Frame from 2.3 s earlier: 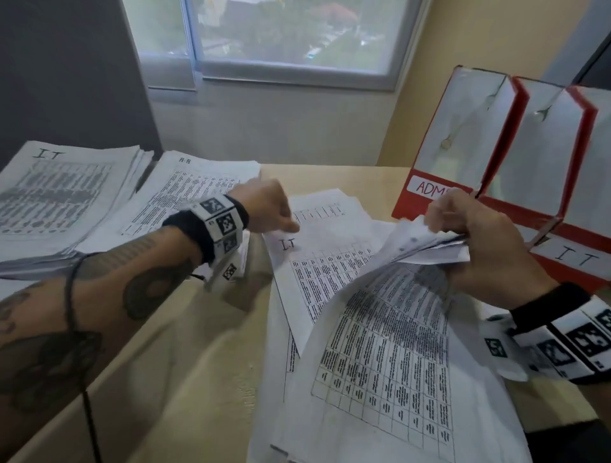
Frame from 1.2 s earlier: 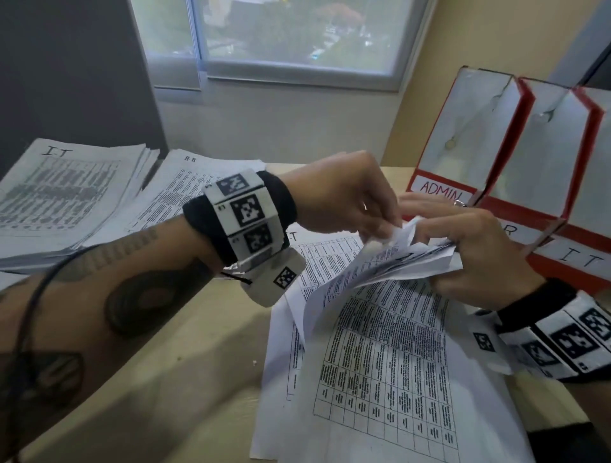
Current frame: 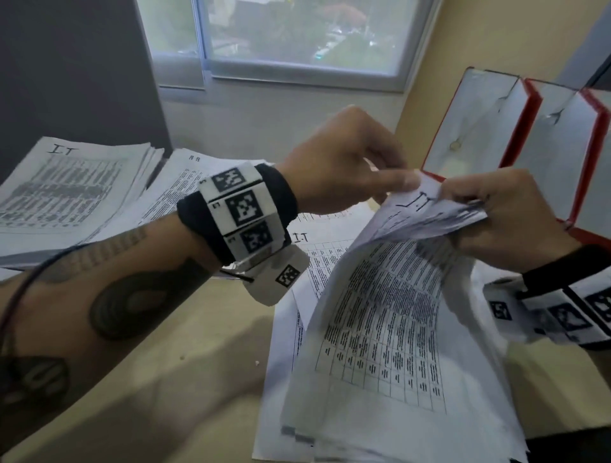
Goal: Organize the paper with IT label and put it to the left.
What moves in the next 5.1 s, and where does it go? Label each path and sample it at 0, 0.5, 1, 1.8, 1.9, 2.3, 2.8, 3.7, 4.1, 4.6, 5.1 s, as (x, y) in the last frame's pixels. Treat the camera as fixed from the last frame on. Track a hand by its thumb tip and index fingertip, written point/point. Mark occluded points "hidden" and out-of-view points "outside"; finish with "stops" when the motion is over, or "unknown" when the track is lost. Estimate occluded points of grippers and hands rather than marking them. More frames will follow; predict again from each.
bunch of IT-labeled sheets: (391, 305) (444, 131) (425, 164) (302, 81) (197, 77) (33, 161) (63, 192) (54, 190) stops
bunch of IT-labeled sheets: hidden (376, 314) (376, 314) (376, 314) (376, 314) (376, 314) (376, 314) (351, 292) (410, 317) (392, 301) (395, 310)
left hand: (410, 183)/(398, 183) (380, 116)/(359, 133) (383, 150)/(362, 146) (268, 99)/(248, 109) (179, 87)/(157, 93) outside (34, 205)/outside (307, 244)/(288, 225) (301, 228)/(298, 228) (316, 213)/(317, 209) (313, 255)/(293, 232)
right hand: (444, 226)/(456, 227) (562, 81)/(582, 94) (466, 166)/(479, 149) (391, 195)/(398, 187) (361, 219)/(364, 208) (335, 256)/(334, 246) (328, 265)/(319, 237) (363, 241)/(362, 235) (375, 259)/(373, 250) (352, 248)/(355, 240) (390, 247)/(386, 210)

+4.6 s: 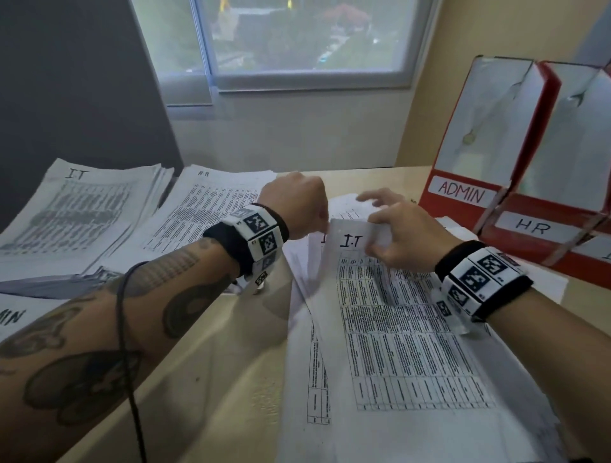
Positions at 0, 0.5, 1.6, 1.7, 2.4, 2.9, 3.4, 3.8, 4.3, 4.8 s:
bunch of IT-labeled sheets: (401, 329) (418, 340) (430, 344) (428, 344) (405, 341) (407, 347) (422, 358) (424, 358) (430, 365) (406, 336)
left hand: (325, 223)/(326, 218) (325, 264)/(304, 242) (322, 252)/(305, 247) (325, 238)/(312, 235) (354, 253)/(350, 214) (335, 234)/(337, 229) (308, 234)/(287, 211) (308, 242)/(292, 213) (319, 213)/(316, 217) (374, 210)/(374, 209)
right hand: (365, 256)/(367, 248) (404, 252)/(397, 215) (418, 267)/(412, 258) (410, 268)/(406, 264) (383, 273)/(380, 259) (398, 261)/(396, 234) (426, 281)/(424, 265) (437, 293)/(443, 272) (421, 293)/(420, 277) (393, 264)/(407, 253)

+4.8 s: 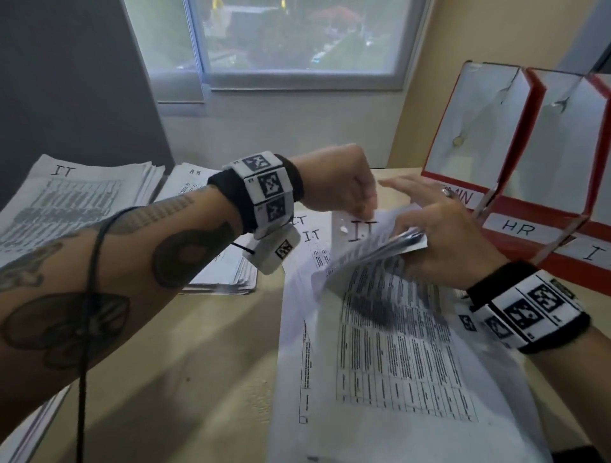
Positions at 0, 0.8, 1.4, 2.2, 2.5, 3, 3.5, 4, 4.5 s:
bunch of IT-labeled sheets: (396, 334) (394, 329) (391, 332) (388, 329) (390, 331) (389, 334) (393, 334) (392, 336) (400, 351)
left hand: (365, 211)/(366, 209) (308, 228)/(297, 220) (303, 208)/(300, 207) (331, 206)/(310, 211) (322, 240)/(313, 225) (331, 215)/(324, 205) (350, 236)/(340, 198) (331, 201)/(324, 195) (333, 199)/(322, 209)
right hand: (384, 264)/(397, 252) (411, 269)/(413, 262) (387, 260)/(386, 259) (397, 258)/(397, 212) (393, 264)/(399, 255) (394, 264)/(396, 257) (387, 268)/(390, 251) (398, 267)/(395, 233) (404, 273)/(416, 261)

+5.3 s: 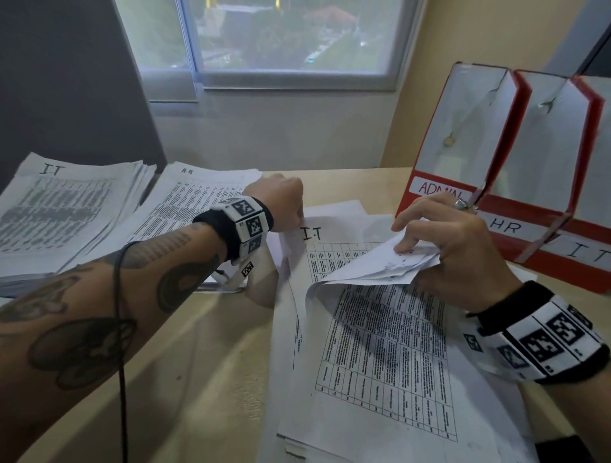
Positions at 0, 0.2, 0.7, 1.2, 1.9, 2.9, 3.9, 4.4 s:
bunch of IT-labeled sheets: (387, 344) (387, 344) (384, 341) (382, 345) (430, 148) (421, 198) (23, 157) (46, 210)
left hand: (291, 217)/(296, 218) (308, 212)/(302, 207) (295, 201)/(298, 201) (387, 222)/(364, 216) (364, 101)/(360, 111) (372, 201)/(348, 207) outside (12, 239)/outside
right hand: (386, 274)/(401, 255) (389, 270)/(404, 252) (393, 272)/(400, 250) (393, 263)/(392, 250) (497, 144)/(531, 123) (461, 193)/(470, 178) (389, 313)/(379, 292) (388, 308)/(384, 291)

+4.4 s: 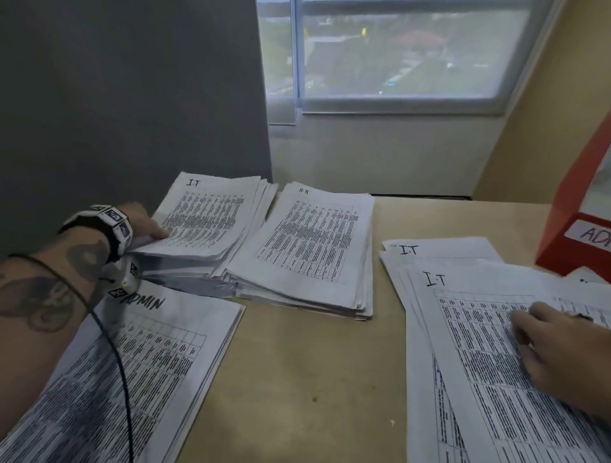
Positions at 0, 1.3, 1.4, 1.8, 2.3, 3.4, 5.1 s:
bunch of IT-labeled sheets: (202, 218) (283, 233) stops
bunch of IT-labeled sheets: (516, 382) (530, 397) (536, 402) (556, 388) (549, 395) (582, 408) (569, 408)
left hand: (169, 238)/(143, 234) (437, 306)/(420, 275) (434, 296)/(417, 272) (447, 285)/(429, 279) (410, 261)/(410, 263) (414, 262)/(413, 262) (409, 263)/(408, 268)
right hand: (534, 373)/(534, 352) (470, 324)/(465, 270) (475, 312)/(472, 270) (526, 258)/(520, 254) (542, 273)/(539, 264) (584, 286)/(589, 293) (484, 297)/(473, 281)

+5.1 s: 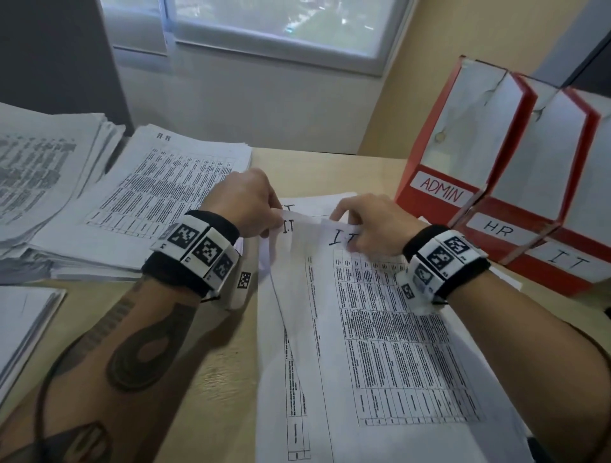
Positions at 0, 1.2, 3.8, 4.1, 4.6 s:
bunch of IT-labeled sheets: (401, 329) hidden hidden (453, 161) (413, 173)
left hand: (279, 218)/(278, 223) (344, 236)/(333, 236) unknown

